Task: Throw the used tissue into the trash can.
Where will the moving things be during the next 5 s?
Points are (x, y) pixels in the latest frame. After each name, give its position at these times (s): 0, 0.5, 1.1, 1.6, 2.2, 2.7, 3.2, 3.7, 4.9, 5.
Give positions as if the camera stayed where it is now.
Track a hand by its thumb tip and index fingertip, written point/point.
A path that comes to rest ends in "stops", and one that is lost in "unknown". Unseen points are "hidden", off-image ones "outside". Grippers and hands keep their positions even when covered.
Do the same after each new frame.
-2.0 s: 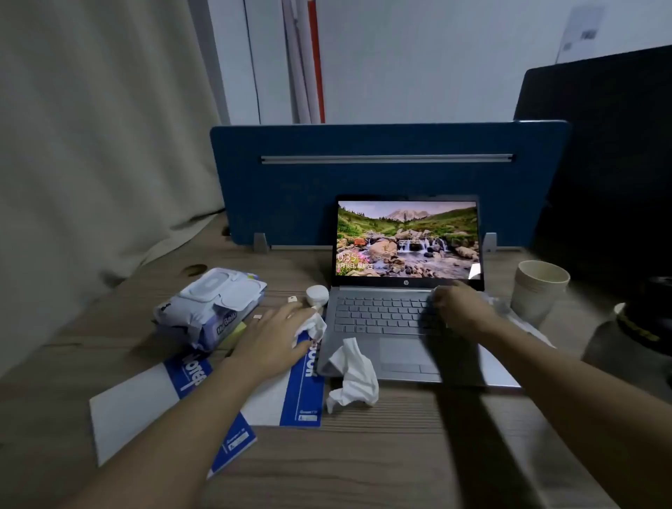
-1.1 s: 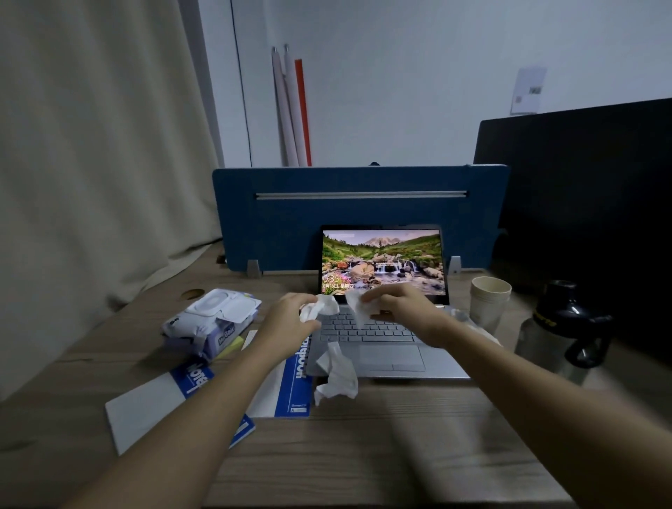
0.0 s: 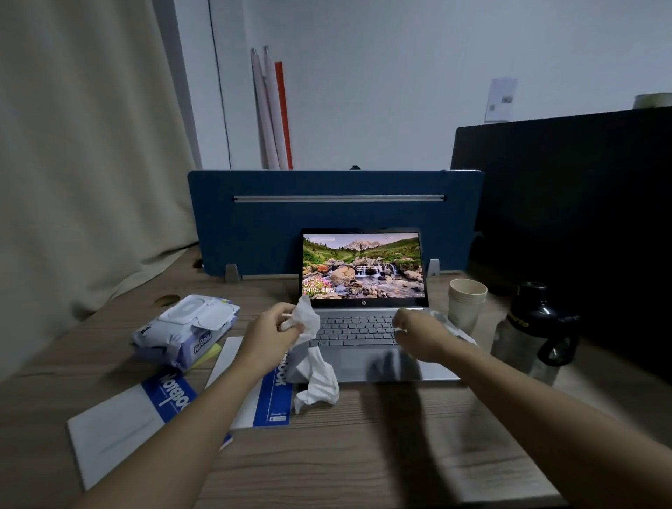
crumpled white tissue: (302, 319) (289, 334) (290, 344) (290, 338) (287, 342) (259, 350) (261, 360) (294, 350) (496, 507) outside
crumpled white tissue: (454, 331) (436, 324) (436, 322) (333, 317) (305, 352) hidden hidden hidden hidden hidden
crumpled white tissue: (317, 380) (317, 380) (317, 380) (317, 380) (317, 380) (306, 385) (317, 338) hidden hidden hidden
left hand: (303, 324)/(304, 319) (285, 340)/(286, 330) (274, 342)/(293, 337) (284, 330)/(290, 324) (276, 335)/(271, 332) (242, 345)/(232, 332) (238, 348)/(244, 346) (289, 340)/(285, 336) (468, 486)/(453, 435) outside/(509, 473)
right hand: (395, 330)/(392, 324) (436, 350)/(427, 321) (436, 342)/(434, 329) (373, 336)/(343, 324) (342, 360)/(316, 353) (317, 390)/(310, 366) (333, 339)/(331, 338) (334, 353)/(306, 342) (486, 477)/(474, 440) outside/(532, 492)

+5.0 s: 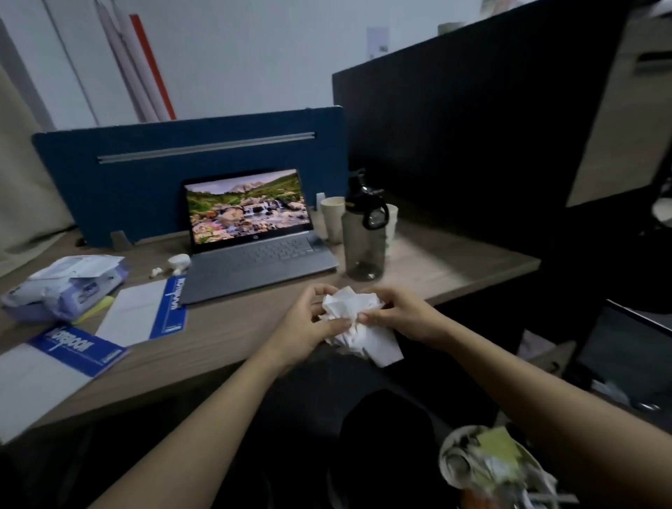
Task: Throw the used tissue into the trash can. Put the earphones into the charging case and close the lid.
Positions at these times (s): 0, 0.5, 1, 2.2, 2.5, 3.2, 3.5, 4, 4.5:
crumpled white tissue: (358, 323) (480, 397) (483, 459) (490, 499) (490, 499) hidden hidden hidden hidden
left hand: (345, 326)/(337, 298) (468, 395)/(459, 376) (469, 454)/(463, 445) (443, 406)/(444, 395) (401, 381)/(402, 368) (283, 311)/(285, 302) (218, 299)/(219, 290) (156, 274)/(155, 265) (180, 259)/(174, 249)
right hand: (358, 317)/(353, 306) (479, 391)/(484, 388) (490, 449)/(484, 443) (470, 422)/(466, 414) (428, 384)/(427, 376) (345, 300)/(351, 305) (286, 290)/(290, 286) (211, 266)/(215, 259) (212, 252)/(214, 247)

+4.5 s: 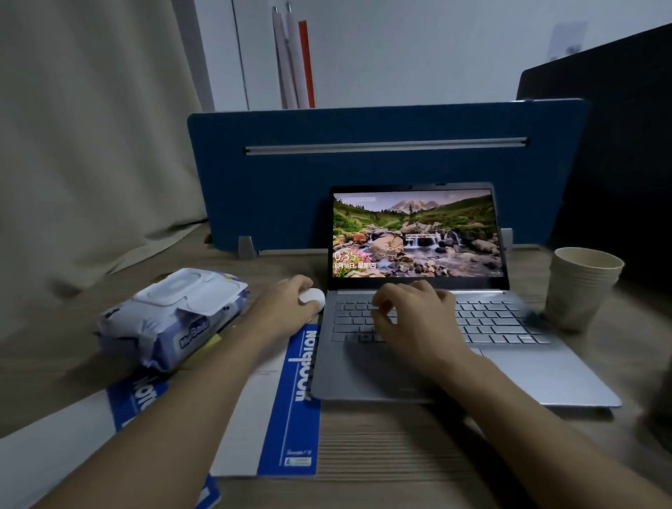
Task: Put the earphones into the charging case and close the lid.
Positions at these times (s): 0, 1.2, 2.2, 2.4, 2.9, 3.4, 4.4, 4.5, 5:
white earphone charging case: (312, 300) (358, 310) (367, 298) (368, 294) (367, 296) (376, 289) (369, 294) (368, 294) (373, 291)
white earbud: (279, 307) (279, 307) (279, 307) (283, 306) (288, 299) (365, 291) (370, 300) (370, 300) hidden
left hand: (318, 299)/(311, 281) (348, 311)/(348, 290) (297, 308)/(298, 284) (291, 309)/(280, 287) (288, 297)/(283, 284) (369, 290)/(347, 267) (363, 287)/(342, 275) (361, 287)/(341, 274) (304, 282)/(306, 274)
right hand: (372, 308)/(374, 300) (367, 318)/(362, 301) (366, 316)/(376, 290) (367, 314)/(378, 290) (365, 315)/(377, 291) (369, 310)/(387, 280) (359, 318)/(390, 268) stops

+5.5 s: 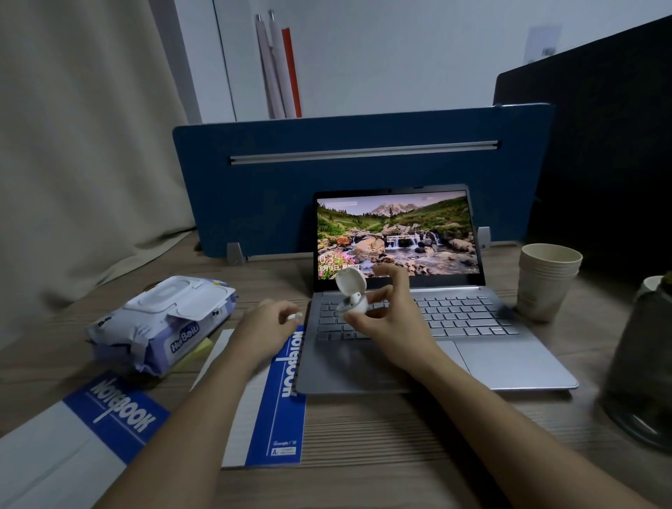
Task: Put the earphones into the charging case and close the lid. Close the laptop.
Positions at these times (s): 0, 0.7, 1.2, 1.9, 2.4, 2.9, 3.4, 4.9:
white earphone charging case: (353, 292) (351, 290) (355, 288) (348, 303) (303, 314) (270, 334) (265, 324) (265, 324)
white earbud: (295, 317) (340, 296) (348, 296) hidden hidden hidden hidden hidden
left hand: (302, 315)/(299, 307) (338, 300)/(340, 288) (327, 299)/(343, 288) (336, 292)/(344, 289) (307, 322)/(303, 293) (287, 329)/(284, 303) (339, 296)/(329, 278) (333, 300)/(316, 272)
right hand: (342, 314)/(372, 267) (344, 312)/(367, 275) (347, 308)/(372, 276) (343, 311)/(361, 281) (358, 303)/(362, 282) (377, 294)/(377, 280) (390, 290)/(389, 276) (390, 182)/(400, 164)

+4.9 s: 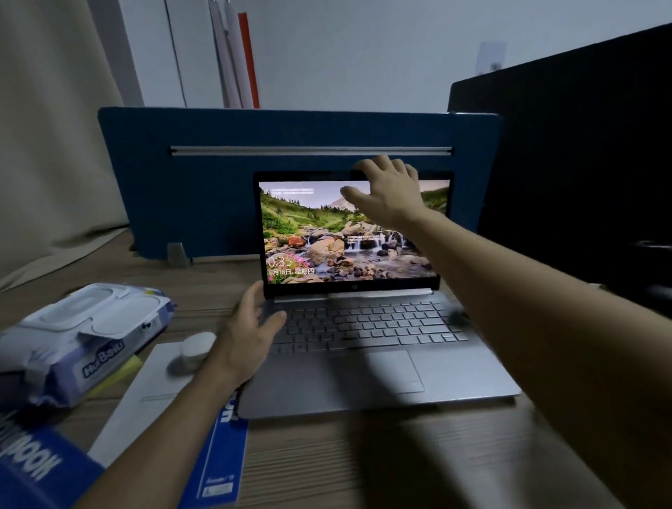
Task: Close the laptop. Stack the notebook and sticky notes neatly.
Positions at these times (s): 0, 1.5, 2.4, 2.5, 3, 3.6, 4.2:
silver HP laptop: (357, 297) (372, 340) (346, 277) stops
left hand: (283, 309)/(266, 278) (333, 394)/(334, 351) (320, 307)/(319, 281) (314, 305)/(316, 279) (311, 311)/(308, 287) (268, 388)/(261, 373) (92, 396)/(66, 367)
right hand: (344, 185)/(356, 166) (394, 394)/(384, 360) (366, 306)/(354, 290) (363, 303)/(351, 287) (356, 314)/(354, 292) (342, 394)/(345, 358) (227, 392)/(236, 356)

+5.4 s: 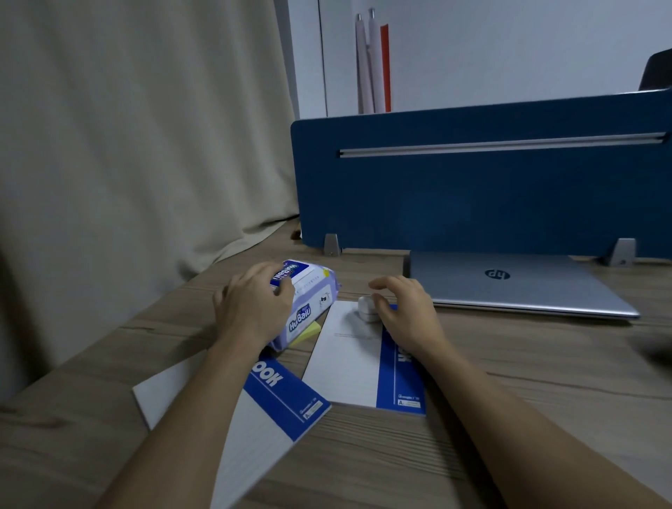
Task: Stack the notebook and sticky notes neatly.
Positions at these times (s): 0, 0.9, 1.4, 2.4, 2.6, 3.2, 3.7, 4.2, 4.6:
white earphone charging case: (369, 307) (367, 308) (373, 315) (381, 305) (389, 320) (470, 390) (593, 400) (605, 413) (605, 413)
purple and white wet wipes pack: (296, 299) (294, 295) (311, 279) (318, 260) stops
blue and white notebook: (364, 357) (364, 357) (364, 357) (364, 357) (364, 357) (398, 403) (476, 437) (472, 433) (470, 423)
left hand: (282, 275)/(278, 262) (293, 330)/(259, 277) (313, 298)/(281, 261) (314, 299)/(298, 274) (315, 328)/(296, 301) (367, 408)/(354, 366) (442, 453)/(412, 395) (245, 415)/(229, 377) (231, 430)/(209, 378)
right hand: (379, 295)/(371, 285) (366, 322)/(372, 309) (375, 321)/(371, 304) (376, 312)/(376, 299) (383, 325)/(386, 313) (457, 381)/(459, 370) (567, 395)/(569, 377) (377, 389)/(379, 365) (284, 388)/(294, 392)

